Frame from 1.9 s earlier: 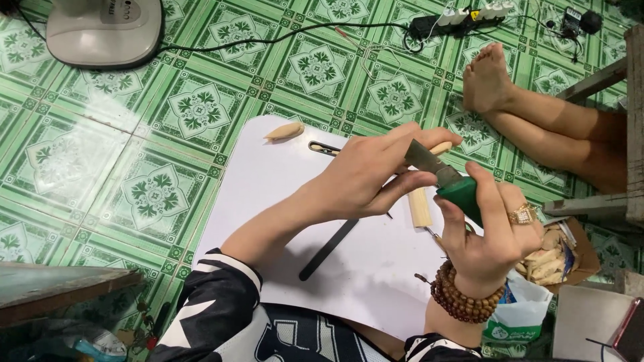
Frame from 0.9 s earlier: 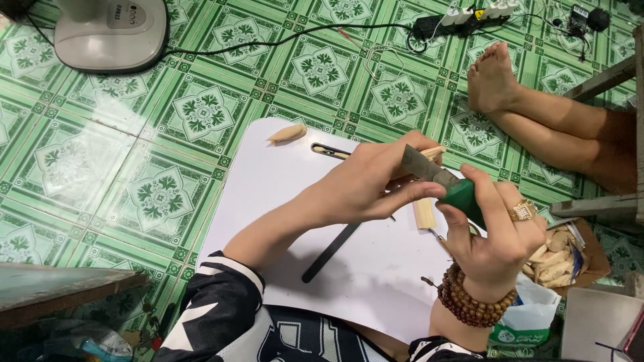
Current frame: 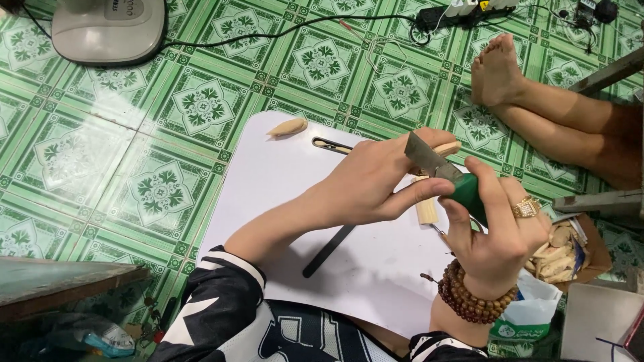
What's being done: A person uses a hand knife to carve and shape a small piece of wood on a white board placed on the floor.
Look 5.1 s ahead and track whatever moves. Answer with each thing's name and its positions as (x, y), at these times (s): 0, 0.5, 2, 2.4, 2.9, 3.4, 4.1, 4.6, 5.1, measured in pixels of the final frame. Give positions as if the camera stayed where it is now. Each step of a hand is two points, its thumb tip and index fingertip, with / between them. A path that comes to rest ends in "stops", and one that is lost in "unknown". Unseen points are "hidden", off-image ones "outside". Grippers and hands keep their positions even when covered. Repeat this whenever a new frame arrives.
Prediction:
green-handled utility knife: (453, 179) (459, 178) (451, 185) (454, 184) (492, 173) (459, 181) (475, 180) (445, 183) (438, 182)
small carved wood piece: (441, 151) (445, 159) (433, 159) (438, 161) (418, 164) (443, 155) (424, 159) (424, 151) (425, 156)
left hand: (442, 190)/(452, 148) (444, 185)/(440, 176) (444, 197)/(439, 172) (440, 198)/(445, 173) (446, 189)/(425, 173) (447, 192)/(453, 162) (435, 169)/(439, 161) (444, 204)/(445, 154) (445, 195)/(441, 155)
right hand: (448, 202)/(473, 162) (450, 202)/(485, 161) (446, 206)/(468, 165) (449, 209)/(473, 166) (473, 201)/(508, 158) (454, 203)/(478, 161) (472, 205)/(487, 161) (444, 206)/(464, 157) (437, 206)/(458, 160)

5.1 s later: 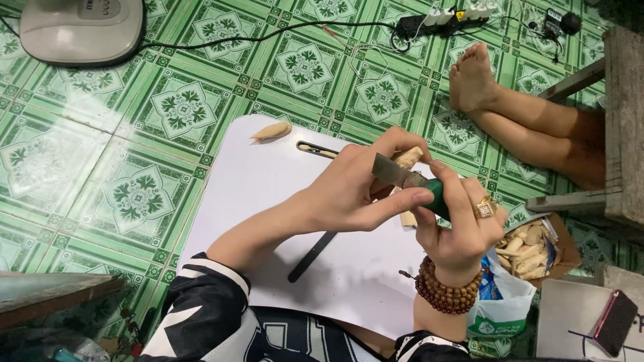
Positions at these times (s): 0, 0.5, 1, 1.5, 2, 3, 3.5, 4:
green-handled utility knife: (420, 185) (426, 186) (425, 183) (430, 183) (432, 184) (432, 180) (461, 190) (437, 187)
small carved wood piece: (406, 160) (414, 164) (415, 156) (418, 154) (420, 154) (414, 160) (412, 162) (428, 166)
left hand: (426, 197)/(422, 158) (427, 202)/(421, 159) (423, 200)/(430, 148) (426, 196)/(436, 139) (429, 197)/(437, 140) (424, 191)/(411, 162) (419, 180)/(425, 159) (425, 199)/(437, 162)
right hand: (419, 208)/(438, 164) (426, 212)/(446, 164) (420, 209)/(444, 164) (425, 208)/(449, 162) (424, 207)/(448, 164) (425, 203)/(458, 165) (452, 213)/(474, 170) (433, 209)/(460, 169)

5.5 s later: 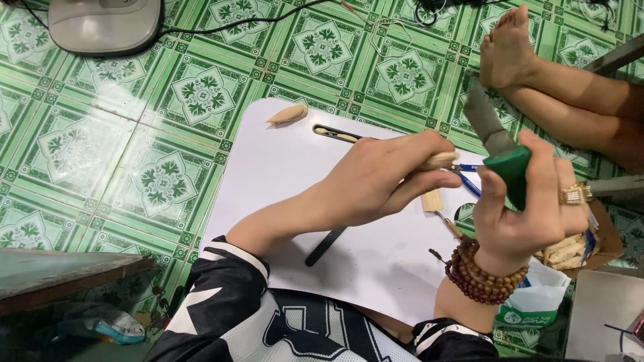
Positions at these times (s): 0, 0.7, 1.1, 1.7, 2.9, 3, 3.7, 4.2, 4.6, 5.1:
green-handled utility knife: (502, 151) (466, 170) (481, 169) (461, 163) (412, 176) (412, 181) (420, 183) (421, 184) (417, 186) (409, 185)
small carved wood piece: (439, 160) (451, 144) (419, 150) (440, 140) (368, 168) (360, 161) (325, 169) (325, 185) (342, 162) (396, 166)
left hand: (451, 183)/(442, 162) (445, 170)/(458, 136) (449, 177)/(451, 141) (448, 175)/(436, 156) (403, 171)/(382, 181) (391, 164)/(376, 174) (335, 167)/(344, 172) (351, 178)/(347, 178) (374, 174)/(359, 175) (427, 171)/(405, 169)
right hand: (484, 178)/(525, 136) (454, 195)/(493, 151) (473, 197)/(496, 152) (459, 186)/(486, 146) (409, 182)/(405, 194) (408, 186)/(407, 202) (419, 183)/(408, 179) (430, 181)/(420, 174) (426, 182)/(418, 175) (414, 183)/(407, 176)

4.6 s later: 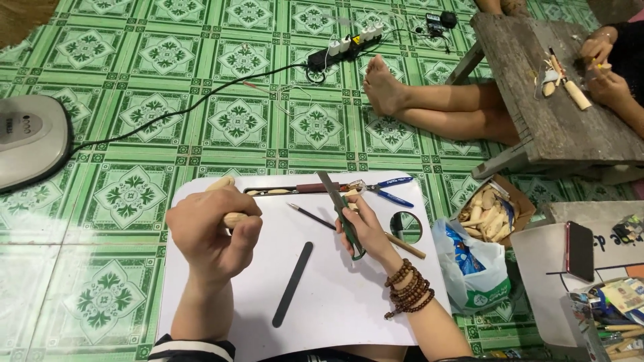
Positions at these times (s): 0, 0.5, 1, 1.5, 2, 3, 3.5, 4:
green-handled utility knife: (341, 213) (335, 215) (336, 213) (336, 213) (339, 222) (342, 234) (344, 241) (340, 234)
small carved wood piece: (235, 219) (284, 207) (297, 228) (301, 226) (312, 220) (315, 203) (305, 205) (303, 189)
left hand: (259, 221)/(259, 224) (305, 203)/(293, 207) (320, 230)/(304, 228) (322, 226)/(307, 227) (325, 221)/(315, 221) (306, 208)/(323, 197) (308, 209)/(305, 213) (296, 202)/(311, 176)
right hand: (345, 207)/(339, 204) (337, 211)/(331, 208) (338, 213)/(331, 212) (335, 216)/(328, 213) (334, 219)/(325, 215) (333, 219)/(322, 218) (333, 219)/(326, 222) (330, 225)/(321, 216)

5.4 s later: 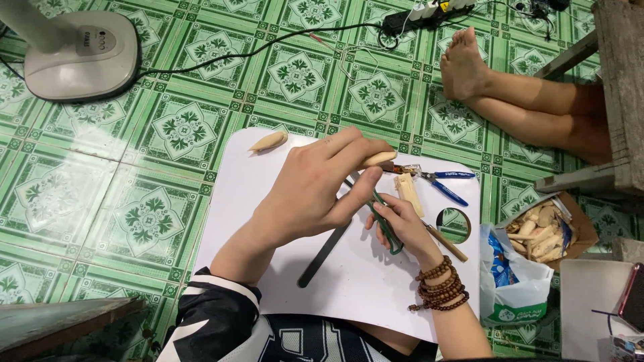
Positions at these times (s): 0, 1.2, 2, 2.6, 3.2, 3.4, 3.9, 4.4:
green-handled utility knife: (378, 209) (379, 208) (380, 206) (447, 197) (412, 192) (439, 189) (417, 196) (467, 182)
small carved wood piece: (376, 159) (376, 157) (379, 162) (378, 160) (404, 165) (402, 182) (408, 167) (390, 177)
left hand: (375, 167)/(387, 152) (371, 167)/(391, 140) (376, 169)/(393, 146) (372, 172)/(388, 149) (397, 189)/(415, 144) (404, 193)/(411, 167) (410, 203)/(420, 143) (398, 190)/(408, 162)
right hand: (374, 204)/(367, 208) (378, 202)/(367, 204) (380, 201)/(368, 199) (452, 216)/(437, 174) (411, 213)/(429, 175) (434, 215)/(465, 178) (415, 220)/(430, 178) (457, 202)/(477, 167)

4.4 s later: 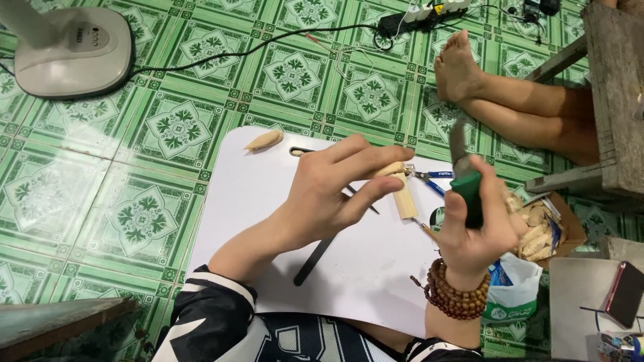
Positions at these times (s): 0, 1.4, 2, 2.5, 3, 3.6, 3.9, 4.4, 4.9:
green-handled utility knife: (464, 175) (407, 182) (408, 181) (446, 163) (440, 168) (412, 182) (390, 195) (383, 197) (394, 192)
small carved wood piece: (389, 169) (372, 182) (379, 171) (375, 172) (371, 173) (371, 168) (371, 163) (383, 174) (391, 175)
left hand: (398, 181)/(408, 154) (369, 189)/(368, 181) (372, 175)/(385, 168) (383, 177)/(384, 172) (367, 176)/(374, 173) (367, 173)/(379, 165) (362, 173)/(380, 159) (384, 206)/(403, 157) (387, 200)/(408, 161)
right hand: (455, 195)/(473, 161) (403, 200)/(401, 168) (410, 199)/(402, 167) (454, 179)/(427, 153) (447, 185)/(421, 157) (427, 203)/(406, 170) (399, 217)/(393, 184) (387, 219)/(399, 184) (396, 209)/(415, 173)

